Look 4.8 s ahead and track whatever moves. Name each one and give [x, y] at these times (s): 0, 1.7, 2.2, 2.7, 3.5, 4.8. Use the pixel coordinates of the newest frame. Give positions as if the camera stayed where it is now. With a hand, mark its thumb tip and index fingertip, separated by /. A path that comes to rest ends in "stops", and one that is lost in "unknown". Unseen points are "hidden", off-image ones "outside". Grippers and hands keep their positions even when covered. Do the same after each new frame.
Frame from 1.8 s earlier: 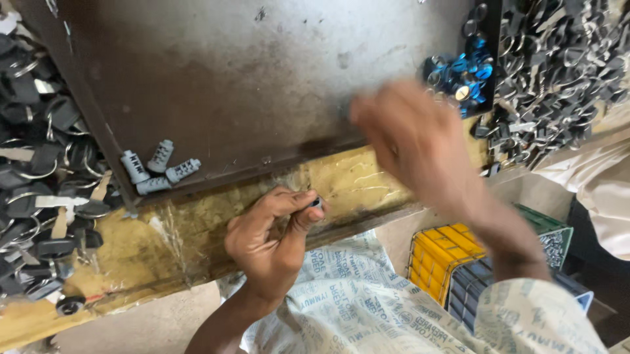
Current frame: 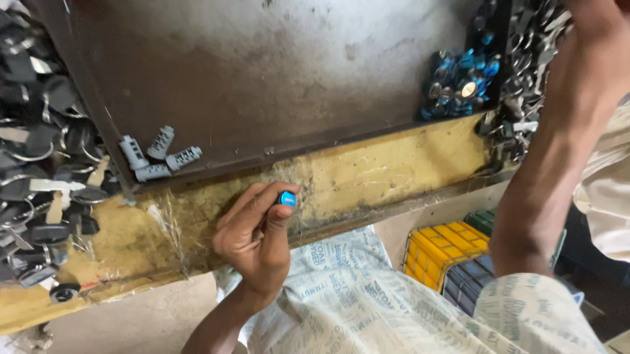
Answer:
left hand: [290, 201]/[291, 186] [313, 192]/[322, 186] [303, 190]/[307, 181] [303, 187]/[309, 182] [305, 189]/[311, 184] [290, 192]/[292, 183]
right hand: outside [344, 205]/[330, 172] unknown

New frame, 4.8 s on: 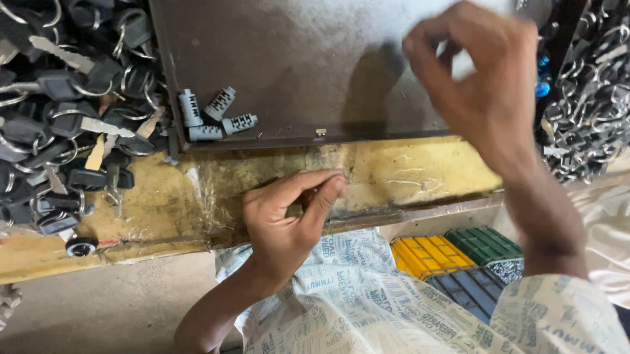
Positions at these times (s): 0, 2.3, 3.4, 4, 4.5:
grey lock cylinder: [239, 123] [239, 123] [239, 123] [239, 123] [330, 110]
left hand: [336, 180]/[338, 171] [307, 182]/[313, 184] [338, 187]/[345, 182] [293, 189]/[300, 192] [298, 180]/[310, 190]

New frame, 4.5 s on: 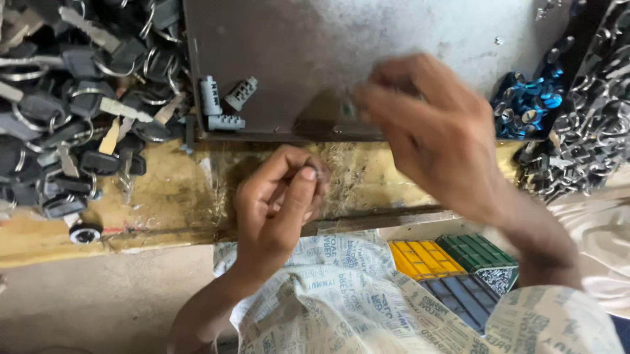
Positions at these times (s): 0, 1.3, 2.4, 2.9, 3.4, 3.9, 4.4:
grey lock cylinder: [350, 106] [360, 184] [357, 182] [356, 182] [380, 187] [368, 240] [378, 214]
blue lock cap: hidden hidden [453, 64] [446, 75] [411, 165] [397, 190] [385, 213]
left hand: [314, 176]/[324, 186] [362, 186]/[356, 175] [361, 183]/[356, 176] [359, 182]/[356, 176] [384, 192]/[379, 185] [374, 226]/[375, 212] [390, 214]/[389, 202]
right hand: [364, 105]/[352, 94] [356, 189]/[370, 164] [474, 82]/[465, 74] [441, 89]/[468, 77] [413, 153]/[424, 155] [368, 238]/[389, 215] [500, 186]/[524, 179]

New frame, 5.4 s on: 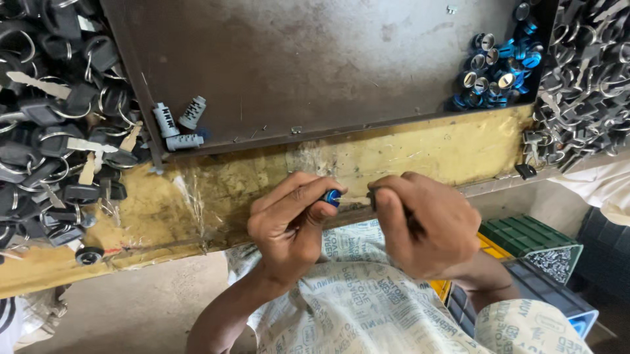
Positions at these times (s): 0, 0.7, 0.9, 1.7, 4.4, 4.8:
grey lock cylinder: [329, 200] hidden hidden hidden [320, 171] [320, 171]
blue lock cap: [333, 198] [350, 177] [350, 171] hidden [339, 166] [339, 166]
black-headed keys on a ring: [374, 200] [363, 175] [369, 168] [365, 165] stops
left hand: [335, 198]/[340, 183] [347, 182]/[346, 168] [353, 180]/[345, 162] [327, 174]/[342, 181] [277, 175]/[287, 171] [309, 178]/[322, 175]
right hand: [383, 177]/[380, 174] [372, 177]/[376, 161] [469, 55]/[459, 51] [379, 130]/[368, 128] [248, 16]/[237, 3] [322, 163]/[330, 167]

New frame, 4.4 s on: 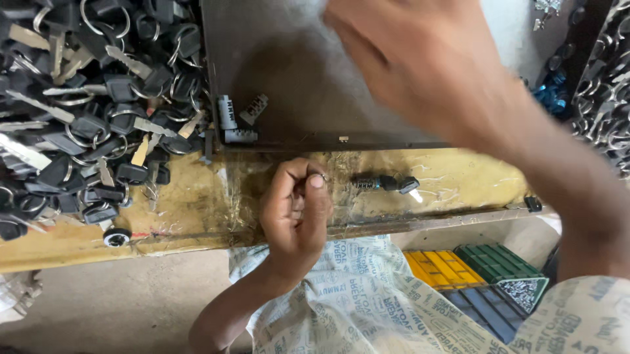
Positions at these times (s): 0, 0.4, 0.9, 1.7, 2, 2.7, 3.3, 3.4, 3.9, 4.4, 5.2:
grey lock cylinder: [254, 108] [254, 108] [254, 108] [254, 108] [289, 136] [369, 198] [365, 196] [364, 196] [352, 194] [351, 199] [334, 195]
left hand: [319, 183]/[327, 180] [354, 190]/[366, 189] [350, 194]/[361, 192] [323, 190]/[329, 191] [312, 190]/[322, 194] [344, 201]/[348, 211] [349, 199]/[348, 202] [349, 199]/[349, 203] [353, 179]/[347, 176] [349, 192]/[351, 186] [334, 193]/[333, 185]
right hand: [340, 35]/[331, 20] [374, 179]/[387, 184] [381, 183]/[378, 176] [295, 109]/[281, 80] [309, 94]/[285, 74] [380, 196]/[364, 181] [383, 190]/[366, 182] [381, 189]/[364, 182] [363, 194]/[349, 177] [411, 182]/[394, 190] [506, 75]/[500, 66]

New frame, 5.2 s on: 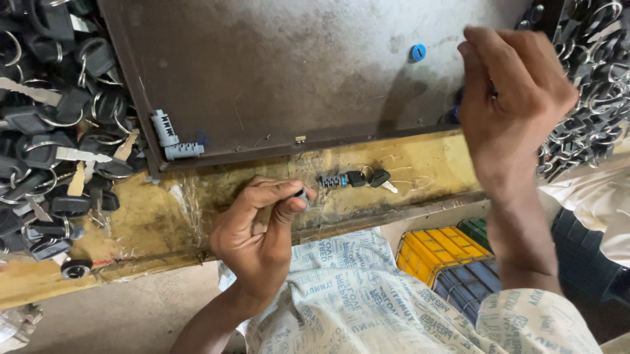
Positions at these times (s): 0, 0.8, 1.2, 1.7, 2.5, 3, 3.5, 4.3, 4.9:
grey lock cylinder: [331, 181] [331, 181] [331, 181] [331, 181] [344, 168] [353, 158] [335, 186] [323, 184] [306, 186]
grey lock cylinder: [299, 197] [328, 196] [350, 216] [345, 220] [336, 227] [329, 229] [319, 229] hidden hidden
blue lock cap: [344, 179] [344, 179] [344, 179] [344, 179] [385, 154] [367, 167] [349, 193] [336, 192] [325, 192]
black-headed keys on a ring: [368, 178] [368, 178] [368, 178] [368, 178] [400, 178] [383, 191] [364, 213] [360, 211] [360, 195]
blue lock cap: [418, 52] [377, 158] [356, 212] [350, 217] [340, 224] [333, 227] [323, 228] [328, 221] [324, 209]
left hand: [299, 194]/[296, 187] [326, 193]/[327, 187] [350, 214]/[347, 207] [367, 240]/[367, 223] [339, 229]/[347, 215] [337, 236]/[342, 216] [325, 226]/[327, 209] [322, 222]/[330, 209] [321, 219]/[326, 216]
right hand: [466, 48]/[459, 40] [405, 87]/[395, 86] [364, 218]/[371, 198] [344, 243]/[356, 230] [413, 207]/[415, 164] [382, 219]/[397, 199] [352, 222]/[374, 215] [338, 219]/[348, 213] [341, 195]/[344, 181]

